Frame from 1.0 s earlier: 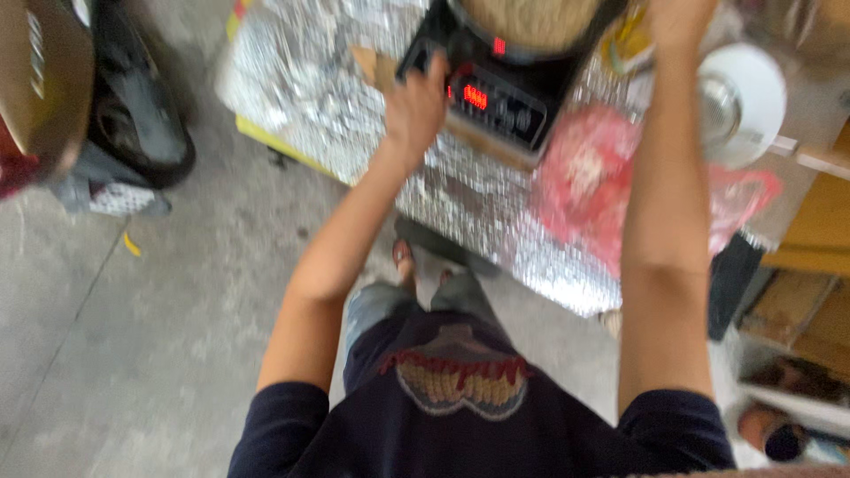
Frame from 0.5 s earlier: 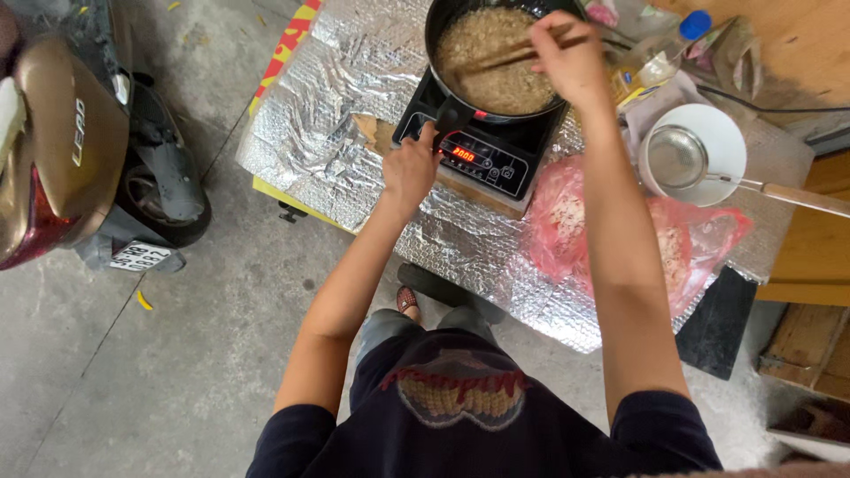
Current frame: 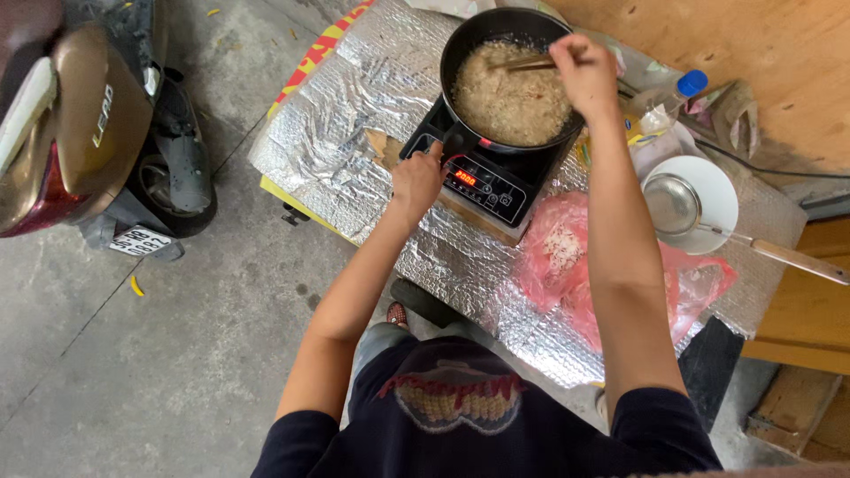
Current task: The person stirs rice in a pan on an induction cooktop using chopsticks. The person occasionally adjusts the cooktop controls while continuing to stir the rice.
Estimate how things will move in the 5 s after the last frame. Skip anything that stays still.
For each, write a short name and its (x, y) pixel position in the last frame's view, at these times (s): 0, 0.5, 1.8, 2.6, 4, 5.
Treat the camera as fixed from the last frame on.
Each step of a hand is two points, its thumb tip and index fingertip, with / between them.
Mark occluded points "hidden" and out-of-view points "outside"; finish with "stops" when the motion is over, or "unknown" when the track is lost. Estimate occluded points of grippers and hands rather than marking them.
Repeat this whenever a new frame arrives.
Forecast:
pair of wooden chopsticks: (534, 62) (523, 67) (581, 82) (573, 88) (514, 67) (505, 91)
left hand: (446, 170)/(435, 147) (444, 170)/(434, 150) (444, 171)/(435, 149) (444, 170)/(436, 142) (442, 174)/(436, 135) (427, 172)/(439, 139)
right hand: (564, 41)/(563, 49) (549, 37)/(543, 48) (587, 55)/(591, 57) (577, 62)/(579, 65) (512, 66)/(517, 64) (515, 62)/(521, 67)

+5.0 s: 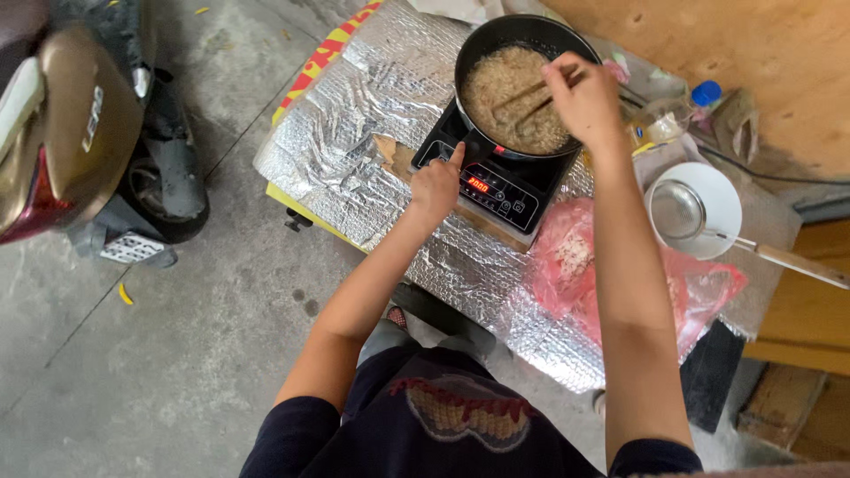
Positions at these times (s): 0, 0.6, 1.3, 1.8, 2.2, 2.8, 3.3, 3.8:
pair of wooden chopsticks: (538, 97) (569, 97) (595, 91) (652, 73) (587, 98) (626, 96) (612, 110) (617, 106)
left hand: (446, 174)/(459, 141) (443, 172)/(460, 139) (447, 173)/(462, 138) (447, 173)/(463, 138) (447, 172)/(463, 137) (451, 168)/(464, 136) (450, 171)/(462, 139) (465, 171)/(475, 136)
right hand: (551, 68)/(555, 74) (578, 68)/(582, 79) (621, 69)/(614, 77) (677, 45)/(667, 63) (610, 74)/(603, 81) (628, 78)/(629, 90) (643, 66)/(637, 77) (617, 82)/(611, 88)

